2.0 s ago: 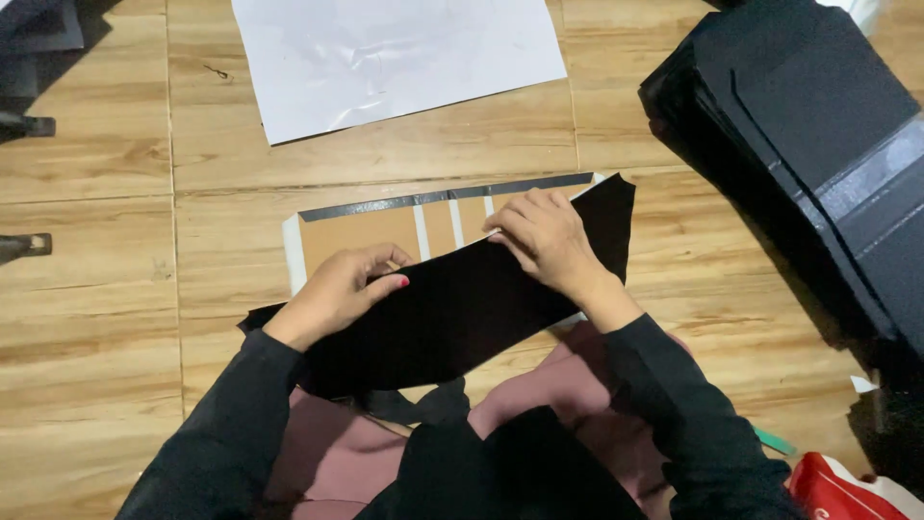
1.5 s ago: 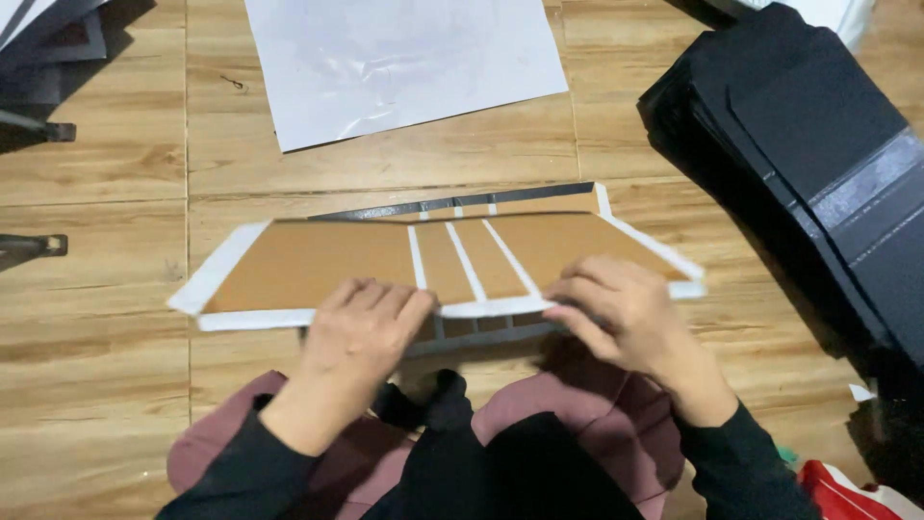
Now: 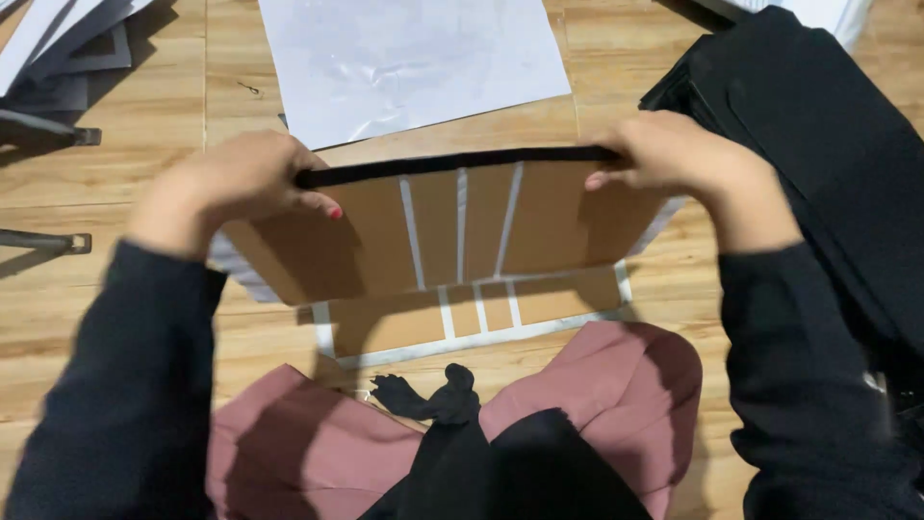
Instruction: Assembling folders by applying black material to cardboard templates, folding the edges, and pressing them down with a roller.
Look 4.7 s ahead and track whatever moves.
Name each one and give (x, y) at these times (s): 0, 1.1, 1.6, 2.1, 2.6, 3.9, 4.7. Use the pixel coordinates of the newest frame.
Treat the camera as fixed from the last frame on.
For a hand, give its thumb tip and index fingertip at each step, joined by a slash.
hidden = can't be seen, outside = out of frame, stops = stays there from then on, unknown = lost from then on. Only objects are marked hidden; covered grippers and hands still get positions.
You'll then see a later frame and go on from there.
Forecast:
black-covered cardboard folder: (456, 224) (459, 259) (456, 249) (459, 249) (454, 246) (459, 255) (509, 296)
black wiping cloth: (433, 399) (433, 399) (432, 382) (438, 245) (516, 197) (682, 212) (682, 212)
left hand: (330, 211)/(322, 206) (396, 352)/(405, 278) (429, 293)/(403, 212) (411, 291)/(379, 225) (410, 289)/(363, 223) (391, 269)/(364, 212) (350, 267)/(352, 257)
right hand: (586, 180)/(586, 167) (555, 288)/(537, 278) (445, 399)/(453, 386) (460, 201)/(460, 193) (540, 194)/(535, 167) (559, 176)/(559, 155) (691, 230)/(690, 230)

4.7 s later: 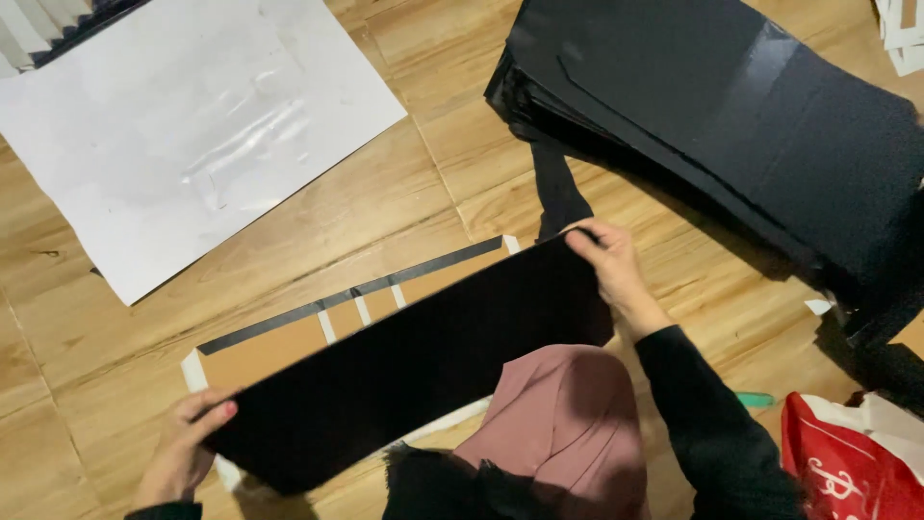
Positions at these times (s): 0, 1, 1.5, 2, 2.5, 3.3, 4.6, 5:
black-covered cardboard folder: (411, 368) (717, 77) stops
black-covered cardboard folder: (361, 321) (379, 368) (375, 358) (336, 372) (370, 339) (376, 332) (373, 363) (300, 274)
black wiping cloth: (557, 195) (557, 195) (557, 195) (557, 195) (557, 195) (207, 312) (558, 201) (558, 201)
left hand: (236, 400)/(238, 385) (332, 326)/(310, 257) (244, 390)/(213, 346) (192, 454)/(195, 443) (296, 460)/(291, 417) (299, 420)/(238, 347) (244, 384)/(225, 360) (155, 449)/(147, 436)
right hand: (571, 234)/(570, 233) (770, 107)/(782, 63) (429, 294)/(412, 250) (445, 295)/(435, 289) (464, 353)/(444, 345) (247, 332)/(235, 332) (415, 274)/(412, 244) (477, 267)/(453, 243)

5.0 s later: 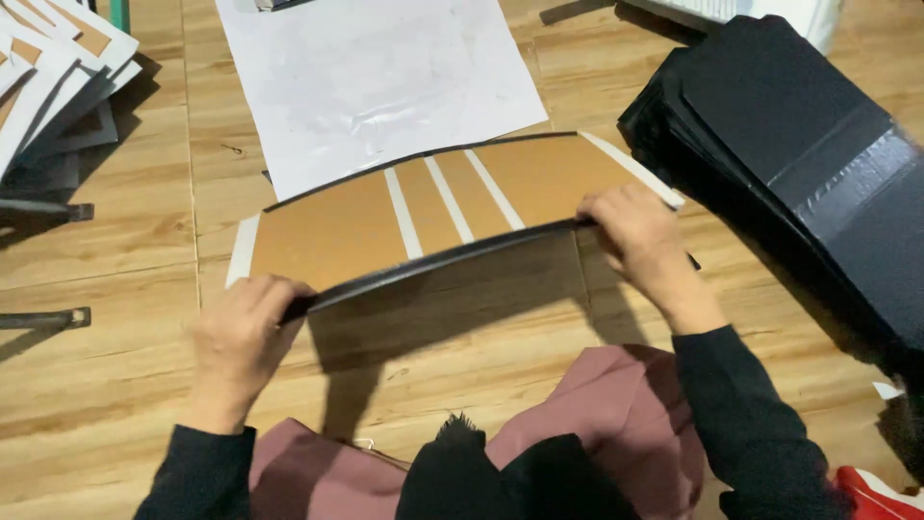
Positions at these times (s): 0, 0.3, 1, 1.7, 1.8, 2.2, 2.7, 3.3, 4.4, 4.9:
black-covered cardboard folder: (448, 209) (445, 253) (445, 261) (443, 251) (443, 255) (443, 249) (443, 256) (444, 251) (465, 241) (464, 244)
blue-handled glue roller: hidden hidden hidden hidden hidden outside outside (672, 16) (523, 424) (512, 429)
left hand: (302, 310)/(309, 294) (387, 361)/(383, 323) (424, 346)/(424, 331) (425, 353)/(408, 317) (422, 347)/(405, 315) (423, 311)/(403, 282) (429, 310)/(405, 285) (430, 309)/(407, 278) (376, 347)/(366, 315) (373, 347)/(366, 316)
right hand: (596, 245)/(585, 217) (521, 320)/(510, 288) (481, 330)/(477, 310) (522, 305)/(548, 267) (523, 303)/(549, 267) (546, 141)/(550, 132) outside (627, 75)/(639, 76) (595, 476)/(624, 514) outside/(591, 518)

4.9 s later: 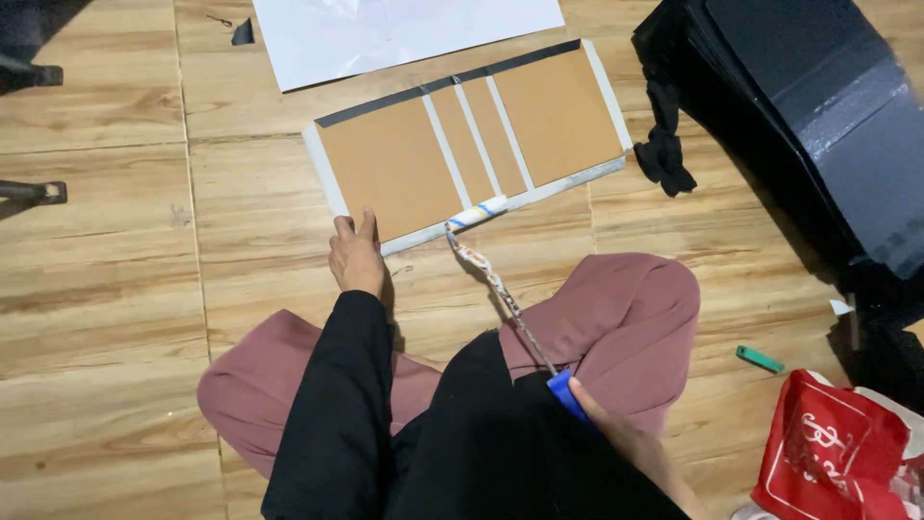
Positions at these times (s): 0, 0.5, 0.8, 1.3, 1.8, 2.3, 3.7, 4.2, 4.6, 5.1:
black-covered cardboard folder: (474, 144) (476, 142) (474, 141) (471, 140) (470, 138) (473, 139) (473, 142) (472, 140) (457, 150) (446, 140)
blue-handled glue roller: (517, 315) (613, 279) (636, 276) (641, 264) (482, 344) (468, 339) (570, 298) (565, 297) (630, 257) outside
left hand: (375, 244)/(370, 213) (374, 243)/(371, 214) (376, 246)/(370, 215) (379, 251)/(374, 218) (370, 238)/(378, 220) (357, 239)/(380, 230) (347, 251)/(360, 243) (343, 254)/(359, 244) (338, 253)/(343, 250) (417, 249)/(413, 200)
right hand: (577, 473)/(584, 396) (667, 392)/(666, 337) (698, 376)/(692, 314) (693, 369)/(690, 310) (564, 469)/(550, 388) (570, 472)/(542, 395) (651, 408)/(636, 351) (643, 410)/(631, 352) (699, 355)/(690, 303) outside

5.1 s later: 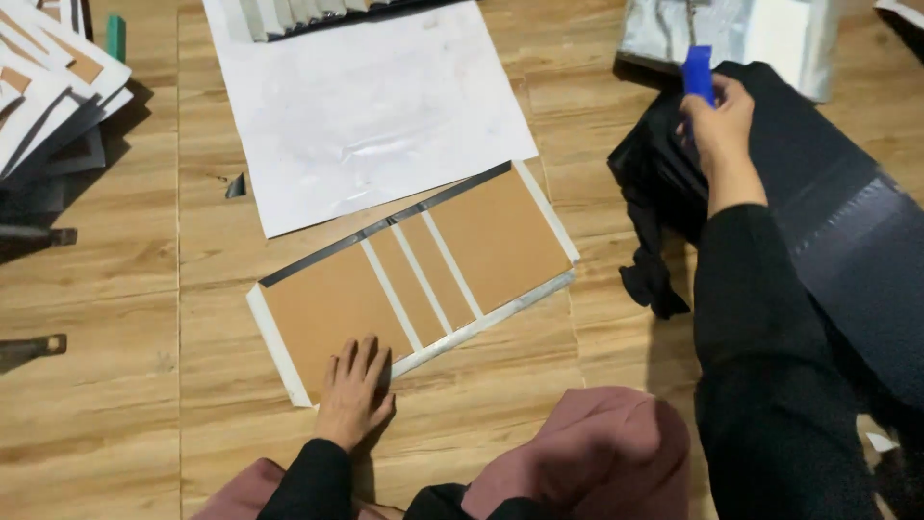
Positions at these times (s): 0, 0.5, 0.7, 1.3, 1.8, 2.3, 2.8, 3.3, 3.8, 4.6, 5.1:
black-covered cardboard folder: (419, 282) (412, 279) (409, 286) (415, 285) (428, 340) (446, 397) (409, 311) (420, 363) (423, 354) (426, 344) (421, 350)
black wiping cloth: (650, 264) (650, 264) (650, 264) (650, 264) (650, 264) (650, 264) (650, 264) (650, 264) (650, 264) (303, 297) (402, 259)
blue-handled glue roller: (694, 43) (638, 91) (638, 91) (638, 91) hidden hidden hidden hidden hidden hidden hidden
left hand: (390, 395)/(384, 347) (435, 349)/(448, 317) (425, 343)/(442, 320) (350, 307)/(330, 263) (358, 366)/(330, 302) (359, 392)/(335, 339) (297, 324)/(263, 296) (314, 429)/(330, 411) (385, 377)/(361, 313) (382, 375)/(324, 319) (382, 376)/(325, 322)
right hand: (688, 103)/(706, 81) (485, 335)/(461, 309) (466, 349)/(446, 322) (450, 257)/(423, 193) (474, 330)/(461, 261) (488, 361)/(489, 306) (484, 264)/(475, 230) (509, 389)/(498, 373) (503, 394)/(489, 378) (339, 311)/(329, 304) (399, 296)/(387, 289)

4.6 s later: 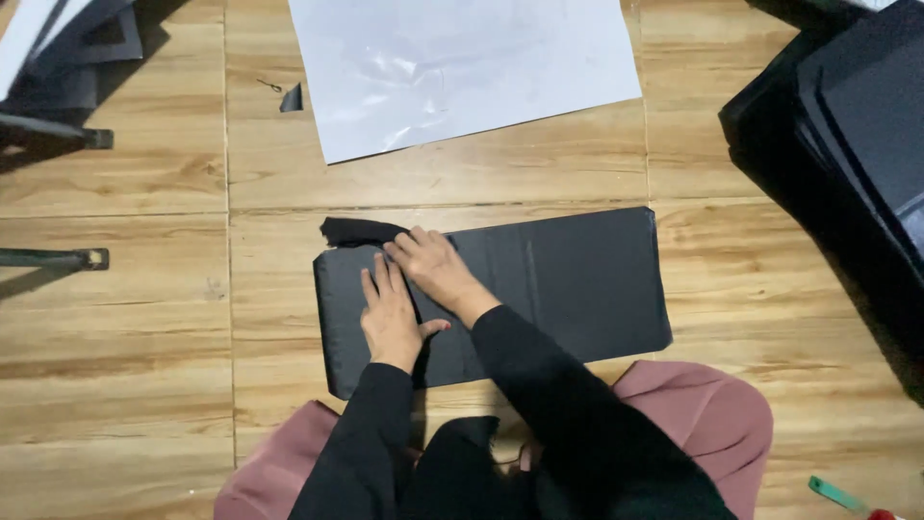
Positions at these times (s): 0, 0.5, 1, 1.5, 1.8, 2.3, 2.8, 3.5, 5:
black-covered cardboard folder: (498, 299) (492, 305) (494, 302) (490, 306) (493, 316) (493, 189) (464, 266) (464, 256) (467, 248)
black wiping cloth: (372, 234) (481, 202) (642, 187) (743, 278) (743, 278) (743, 278) (743, 278) (536, 275) (360, 321)
left hand: (448, 326)/(391, 260) (448, 327)/(392, 264) (430, 326)/(382, 255) (408, 316)/(379, 247) (380, 291)/(371, 269) (312, 280)/(291, 305) (486, 354)/(472, 327) (493, 313)/(480, 315) (471, 296)/(482, 295)
right hand: (407, 253)/(398, 244) (469, 243)/(457, 234) (665, 241)/(651, 219) (570, 237)/(579, 205) (576, 280)/(580, 238) (698, 168)/(696, 183) (581, 305)/(585, 305) (518, 313)/(516, 317) (405, 394)/(405, 398)

